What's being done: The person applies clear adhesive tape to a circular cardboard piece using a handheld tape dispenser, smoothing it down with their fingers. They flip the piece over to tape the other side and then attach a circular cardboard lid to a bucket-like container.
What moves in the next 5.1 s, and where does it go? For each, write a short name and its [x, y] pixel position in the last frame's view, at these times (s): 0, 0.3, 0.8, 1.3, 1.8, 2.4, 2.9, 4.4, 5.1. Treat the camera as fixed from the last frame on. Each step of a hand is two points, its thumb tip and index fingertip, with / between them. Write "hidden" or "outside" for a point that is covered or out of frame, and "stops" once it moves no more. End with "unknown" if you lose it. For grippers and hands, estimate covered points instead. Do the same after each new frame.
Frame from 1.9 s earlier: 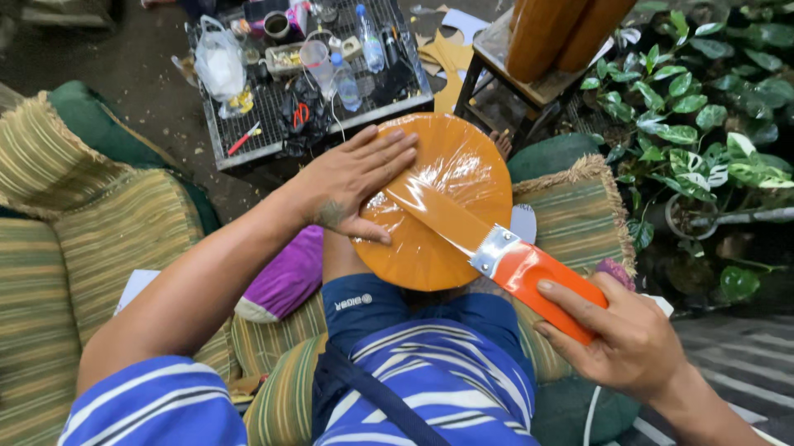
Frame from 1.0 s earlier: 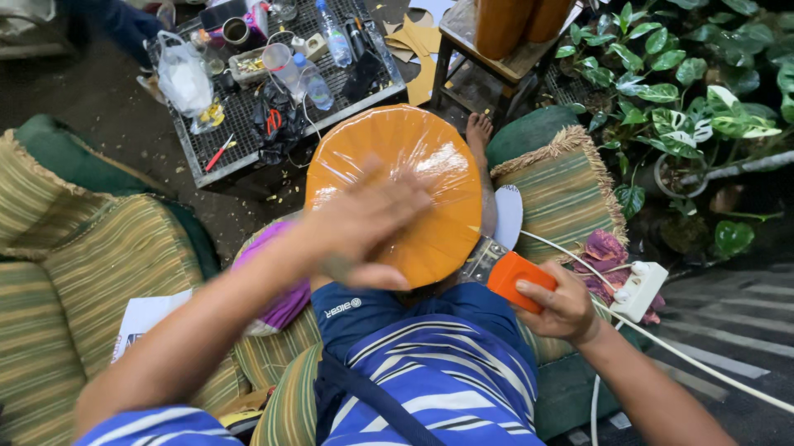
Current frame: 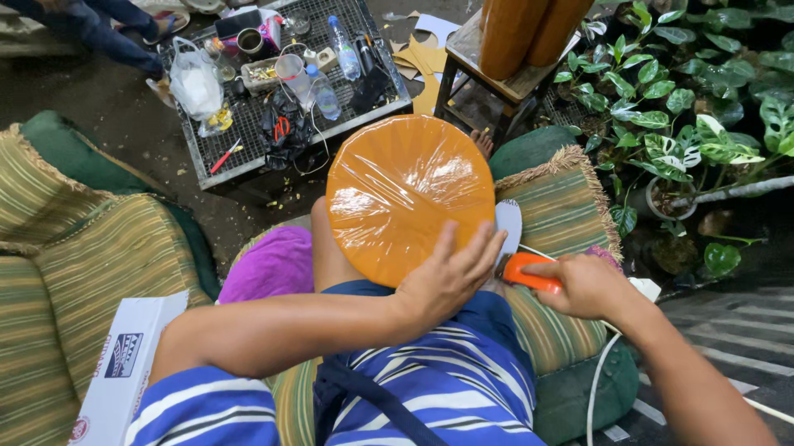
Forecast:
large taped cardboard tube: [411, 202] [406, 203] [398, 212] [398, 212] [398, 212] [413, 218] [400, 220] [420, 209] [418, 211]
orange tape dispenser: [530, 271] [546, 249] [539, 302] [442, 310] [438, 239] [433, 217] [440, 219] [551, 269] [540, 270]
left hand: [471, 288]/[497, 253] [471, 293]/[493, 266] [446, 305]/[448, 261] [372, 283]/[383, 291] [300, 182]/[307, 183] [327, 179]/[335, 183] [321, 206]/[330, 163] [379, 253]/[385, 160] [404, 277]/[399, 173]
right hand: [541, 294]/[522, 268] [554, 279]/[550, 245] [551, 343]/[556, 321] [470, 346]/[442, 329] [469, 279]/[434, 235] [456, 254]/[429, 214] [460, 255]/[434, 216] [569, 307]/[547, 267] [547, 301]/[540, 271]

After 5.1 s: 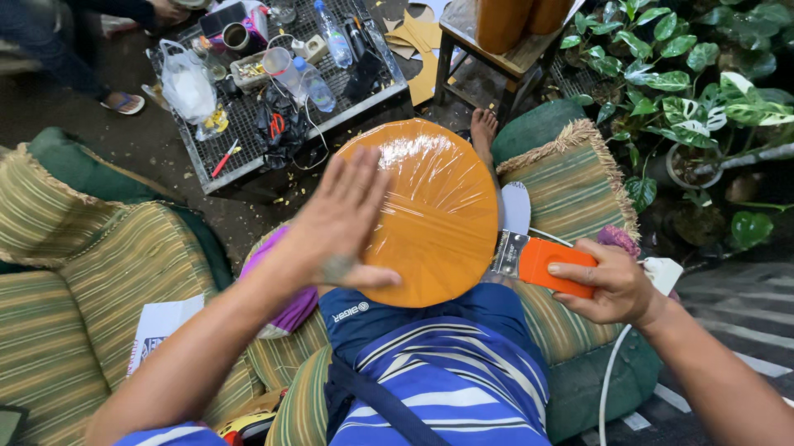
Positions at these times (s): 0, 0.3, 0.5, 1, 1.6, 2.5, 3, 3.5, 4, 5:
large taped cardboard tube: [411, 213] [382, 206] [357, 205] [306, 212] [390, 214] [357, 245] [368, 231] [394, 241] [356, 240] [304, 164]
orange tape dispenser: [548, 264] [526, 255] [506, 254] [473, 255] [532, 189] [452, 78] [443, 81] [446, 118] [427, 112] [349, 29]
left hand: [401, 283]/[388, 172] [461, 306]/[459, 217] [429, 264]/[445, 210] [387, 276]/[402, 234] [462, 289]/[478, 253] [396, 272]/[374, 202] [347, 150]/[345, 154] [346, 168]/[355, 161] [329, 272]/[318, 236] [397, 238]/[320, 213]
right hand: [557, 296]/[549, 266] [523, 284]/[519, 259] [497, 284]/[498, 261] [471, 292]/[456, 262] [514, 218]/[520, 190] [408, 151]/[423, 107] [405, 151]/[413, 108] [406, 180]/[402, 148] [385, 179]/[380, 157] [334, 91]/[319, 51]

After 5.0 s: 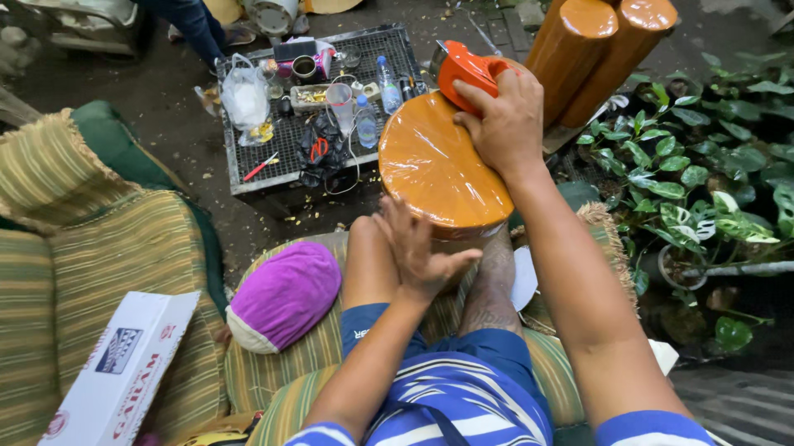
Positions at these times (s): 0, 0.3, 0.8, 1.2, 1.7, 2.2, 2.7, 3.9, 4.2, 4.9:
large taped cardboard tube: [447, 164] [470, 188] [480, 238] [465, 267] [454, 263] [638, 142] [524, 227] [513, 293] [485, 256] [472, 297]
orange tape dispenser: [470, 77] [530, 81] [636, 261] [635, 283] [628, 301] stops
left hand: [477, 254]/[423, 215] [498, 272]/[478, 246] [480, 318]/[478, 311] [437, 260]/[424, 248] [429, 226]/[414, 218] [515, 252]/[547, 200] [510, 224]/[516, 167] [399, 236]/[438, 197] [409, 228]/[430, 187] [436, 245]/[426, 204]
right hand: [457, 119]/[461, 84] [513, 128]/[539, 92] [630, 267]/[665, 244] [610, 267]/[641, 263] [496, 231]/[494, 232] [615, 155]/[599, 151] [560, 185]/[538, 179] [533, 282]/[517, 274] [491, 290]/[477, 284] [541, 278]/[558, 282]

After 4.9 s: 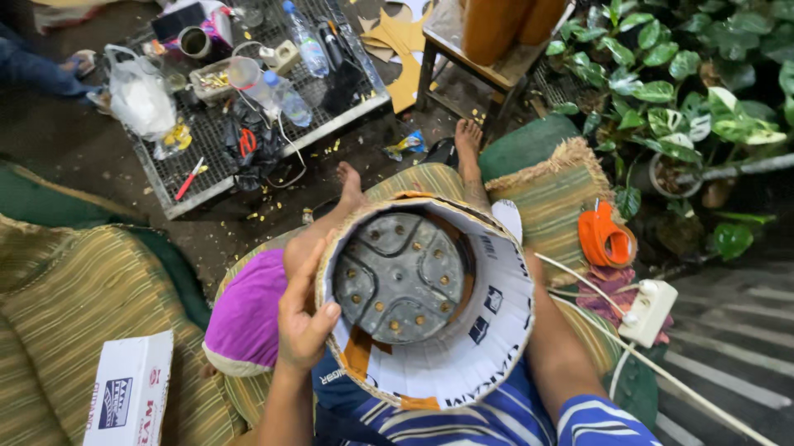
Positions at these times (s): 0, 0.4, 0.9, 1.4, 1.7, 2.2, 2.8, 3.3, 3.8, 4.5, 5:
large taped cardboard tube: [426, 301] [425, 301] [393, 329] [403, 322] [398, 307] [392, 314] [403, 317] [396, 327] [395, 328] [402, 319] [401, 314]
round cardboard lid, yellow and white: [507, 219] [554, 199] [410, 318] [407, 306] [404, 292] [393, 301] [405, 305] [399, 316] [398, 317] [401, 309] [399, 303]
left hand: [333, 307]/[324, 244] [332, 300]/[321, 256] [306, 349]/[295, 295] [313, 320]/[297, 287] [302, 290]/[296, 261] [305, 295]/[294, 255] [312, 292]/[303, 258] [310, 325]/[296, 274] [309, 322]/[297, 274] [309, 317]/[304, 269] [300, 324]/[298, 268]
right hand: [509, 241]/[529, 240] [565, 240]/[574, 236] [420, 436]/[413, 388] [459, 339]/[473, 279] [467, 331]/[485, 271] [487, 346]/[490, 291] [496, 355]/[495, 309] [495, 368]/[487, 322] [494, 367]/[486, 325] [494, 354]/[495, 319] [492, 335]/[501, 310]

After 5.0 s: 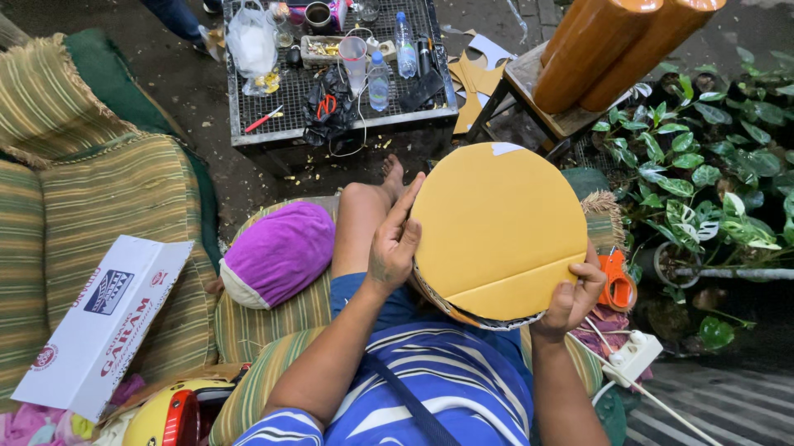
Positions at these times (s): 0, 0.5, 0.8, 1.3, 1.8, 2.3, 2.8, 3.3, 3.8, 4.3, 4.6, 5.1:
large taped cardboard tube: [496, 242] [496, 237] [505, 233] [508, 238] [529, 237] [530, 247] [515, 255] [533, 264] [480, 248] [475, 294] [486, 282] [480, 290]
orange tape dispenser: [615, 281] [615, 281] [615, 281] [615, 281] [615, 281] [629, 286] [572, 270] [584, 271] [581, 240] [577, 248] [594, 239] [605, 290]
round cardboard lid, yellow and white: [498, 232] [669, 208] [571, 291] [583, 269] [599, 238] [599, 238] [599, 238] hidden hidden hidden hidden hidden
left hand: [419, 219]/[420, 181] [438, 232]/[422, 180] [445, 242]/[436, 179] [455, 245]/[462, 169] [511, 179]/[509, 131] [550, 174]/[552, 166] [570, 236]/[587, 212] [529, 182]/[545, 182] [415, 256]/[424, 222] [407, 308]/[384, 245] [426, 293]/[400, 230] [477, 299]/[479, 233]
right hand: [565, 281]/[573, 267] [673, 274]/[691, 280] [591, 297]/[600, 299] [578, 233]/[575, 215] [633, 268]/[611, 230] [602, 280]/[637, 288] [563, 275]/[565, 281] [571, 292]/[570, 283] [565, 267]/[566, 259] [550, 273]/[560, 263] [568, 269]/[583, 257] [607, 328]/[626, 318]

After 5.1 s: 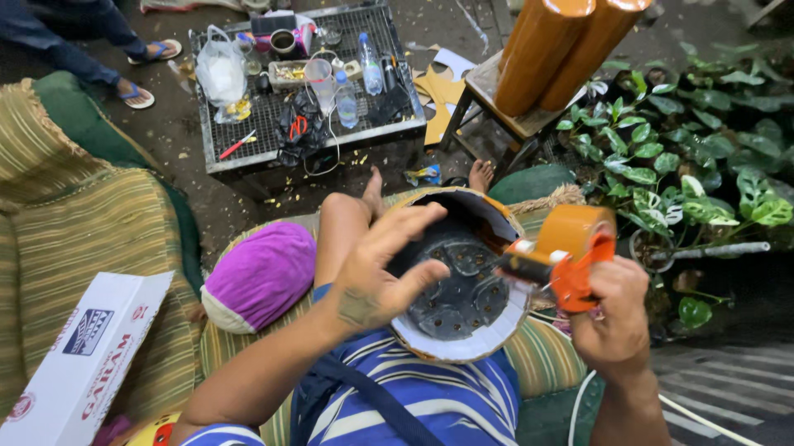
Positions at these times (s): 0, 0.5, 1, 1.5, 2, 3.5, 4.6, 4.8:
large taped cardboard tube: [457, 275] [457, 275] [457, 275] [457, 275] [446, 266] [453, 249] [436, 205] [450, 196]
orange tape dispenser: [571, 263] [513, 317] [460, 333] [460, 292] [455, 290] [499, 313] [496, 295] [510, 283]
left hand: [441, 273]/[436, 212] [439, 320]/[450, 299] [391, 250]/[392, 251] [372, 164]/[375, 171] [383, 185]/[386, 193] [436, 149]/[418, 189] [448, 293]/[431, 270] [473, 275]/[444, 265]
right hand: [570, 294]/[583, 281] [527, 359]/[533, 324] [470, 382]/[472, 332] [466, 333]/[472, 282] [462, 329]/[468, 277] [500, 358]/[510, 304] [489, 326]/[505, 295] [500, 315]/[519, 283]

